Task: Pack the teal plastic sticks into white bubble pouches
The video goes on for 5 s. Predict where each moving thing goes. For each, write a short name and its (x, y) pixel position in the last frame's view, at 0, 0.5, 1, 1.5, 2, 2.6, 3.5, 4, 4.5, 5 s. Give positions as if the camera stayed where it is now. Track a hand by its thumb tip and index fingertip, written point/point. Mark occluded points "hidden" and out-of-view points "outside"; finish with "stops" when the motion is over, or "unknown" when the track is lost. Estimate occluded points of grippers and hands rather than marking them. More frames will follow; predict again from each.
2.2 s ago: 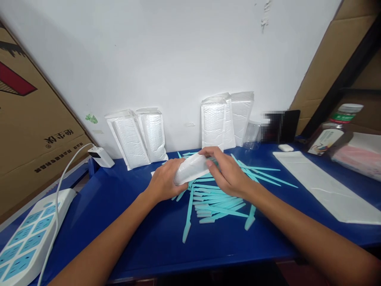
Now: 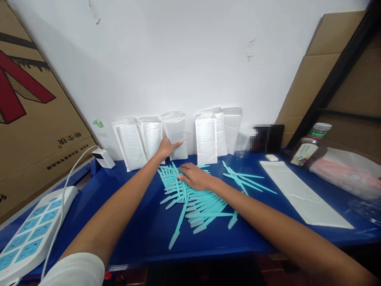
white bubble pouch: (206, 139) (206, 139) (204, 140) (199, 131) (178, 159) (158, 159) (158, 160) (161, 165) (167, 169) (149, 152)
small bunch of teal plastic sticks: hidden hidden hidden hidden hidden hidden (192, 180) (196, 160) (194, 166) hidden
left hand: (184, 141)/(179, 137) (182, 142)/(175, 141) (210, 146)/(193, 138) (196, 147)/(186, 128) (176, 169)/(167, 149) (162, 166)/(160, 150) (162, 167)/(161, 152) (165, 171)/(165, 156) (172, 178)/(175, 161) (155, 156)/(148, 148)
right hand: (178, 177)/(177, 172) (209, 153)/(208, 153) (212, 154)/(213, 155) (211, 155)/(208, 154) (194, 169)/(192, 167) (196, 176)/(190, 168) (193, 180)/(197, 186) (200, 163)/(201, 166) (194, 167)/(196, 164) (205, 155)/(203, 157)

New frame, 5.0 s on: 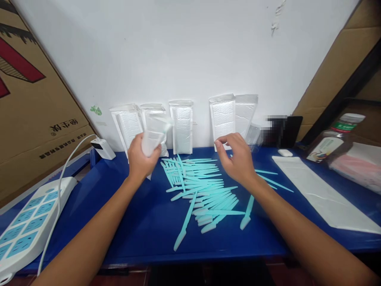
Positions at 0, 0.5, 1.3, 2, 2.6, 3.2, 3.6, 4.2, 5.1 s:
white bubble pouch: (152, 141) (166, 151) (167, 157) (169, 161) (169, 160) (176, 165) (179, 167) (157, 143) (169, 159)
small bunch of teal plastic sticks: hidden (199, 162) (201, 161) (205, 151) (205, 150) (204, 162) hidden hidden hidden
left hand: (158, 147)/(150, 137) (170, 159)/(165, 144) (168, 163)/(168, 148) (170, 169)/(172, 152) (169, 166)/(171, 153) (174, 174)/(179, 157) (181, 175)/(184, 160) (165, 150)/(153, 141) (169, 166)/(170, 153)
right hand: (216, 146)/(213, 148) (202, 177)/(199, 164) (211, 163)/(215, 166) (216, 154)/(218, 158) (215, 155)/(210, 157) (208, 162)/(205, 161) (201, 165)/(197, 159) (209, 159)/(205, 153) (208, 167)/(211, 169)

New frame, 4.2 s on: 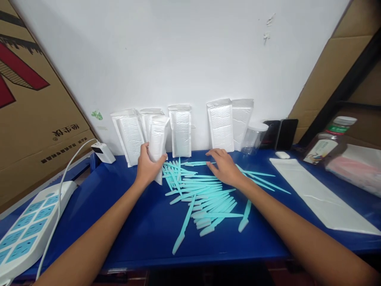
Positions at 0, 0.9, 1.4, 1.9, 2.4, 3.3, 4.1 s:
white bubble pouch: (157, 146) (169, 162) (168, 162) (172, 164) (180, 171) (182, 173) (166, 152)
small bunch of teal plastic sticks: (198, 164) (201, 168) (210, 157) (209, 150) (209, 162) hidden hidden
left hand: (164, 154)/(153, 145) (169, 169)/(169, 157) (169, 168)/(169, 157) (170, 172)/(173, 158) (177, 180)/(183, 165) (182, 183)/(186, 164) (170, 159)/(162, 147)
right hand: (208, 162)/(204, 156) (207, 170)/(211, 172) (218, 157)/(222, 162) (220, 151)/(216, 159) (216, 154)/(215, 161) (202, 160)/(197, 164) (194, 196)/(191, 181)

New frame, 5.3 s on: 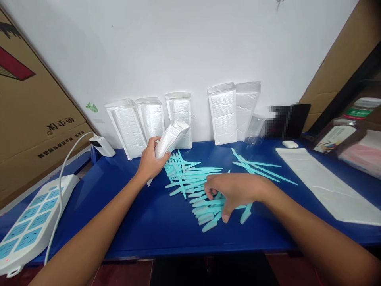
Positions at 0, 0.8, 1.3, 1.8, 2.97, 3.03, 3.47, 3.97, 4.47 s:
white bubble pouch: (167, 145) (165, 145) (166, 146) (167, 146) (166, 147) (166, 147) (166, 148) (168, 148) (179, 160)
handful of teal plastic sticks: (212, 199) (213, 182) (231, 138) (212, 159) (216, 154) (220, 149) (233, 135) (220, 142) (208, 148)
left hand: (169, 152)/(161, 139) (168, 152)/(161, 139) (169, 152)/(161, 139) (169, 153)/(163, 139) (170, 154)/(163, 140) (170, 154)/(164, 140) (170, 154)/(164, 140) (171, 155)/(165, 141) (181, 171)/(180, 150)
right hand: (225, 226)/(213, 201) (208, 192)/(217, 187) (218, 131)/(222, 143) (206, 178)/(209, 174) (208, 157)/(215, 162) (211, 149)/(216, 154) (224, 128)/(223, 141) unknown

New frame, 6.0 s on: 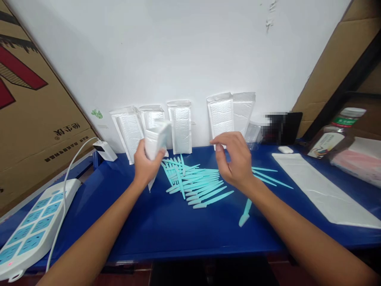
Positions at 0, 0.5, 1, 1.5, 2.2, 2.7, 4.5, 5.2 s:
white bubble pouch: (155, 146) (157, 145) (165, 154) (161, 146) (174, 146) (163, 169) (163, 166) (164, 166)
handful of teal plastic sticks: (263, 176) (263, 176) (263, 176) (263, 176) (263, 176) (255, 173) (242, 149) (229, 164)
left hand: (163, 150)/(155, 145) (163, 151)/(149, 144) (162, 151)/(151, 150) (157, 147)/(159, 158) (177, 154)/(171, 159) (166, 160)/(153, 170) stops
right hand: (218, 150)/(208, 145) (210, 152)/(203, 153) (208, 158)/(202, 160) (186, 179)/(186, 169) (189, 172)/(196, 180) (253, 178)/(254, 167) (229, 145)/(235, 155) (226, 167)/(230, 168)

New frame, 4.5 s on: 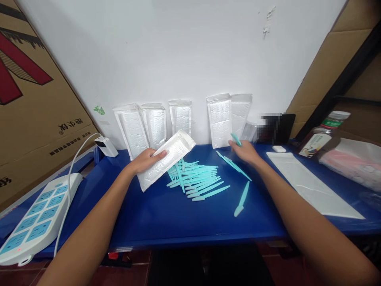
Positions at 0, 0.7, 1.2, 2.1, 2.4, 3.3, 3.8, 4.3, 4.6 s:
white bubble pouch: (165, 161) (166, 162) (165, 162) (171, 168) (174, 171) (181, 162) (183, 155) (187, 143) (189, 144)
handful of teal plastic sticks: (239, 147) (226, 161) (220, 160) (205, 157) (204, 160) (207, 148) hidden hidden hidden
left hand: (168, 154)/(156, 164) (168, 157)/(156, 165) (168, 156)/(157, 164) (175, 162)/(163, 169) (178, 167)/(164, 171) (182, 160)/(171, 167) (184, 155)/(184, 150) (190, 163)/(187, 154) (191, 165)/(190, 157)
right hand: (228, 143)/(232, 153) (224, 164)/(228, 165) unknown

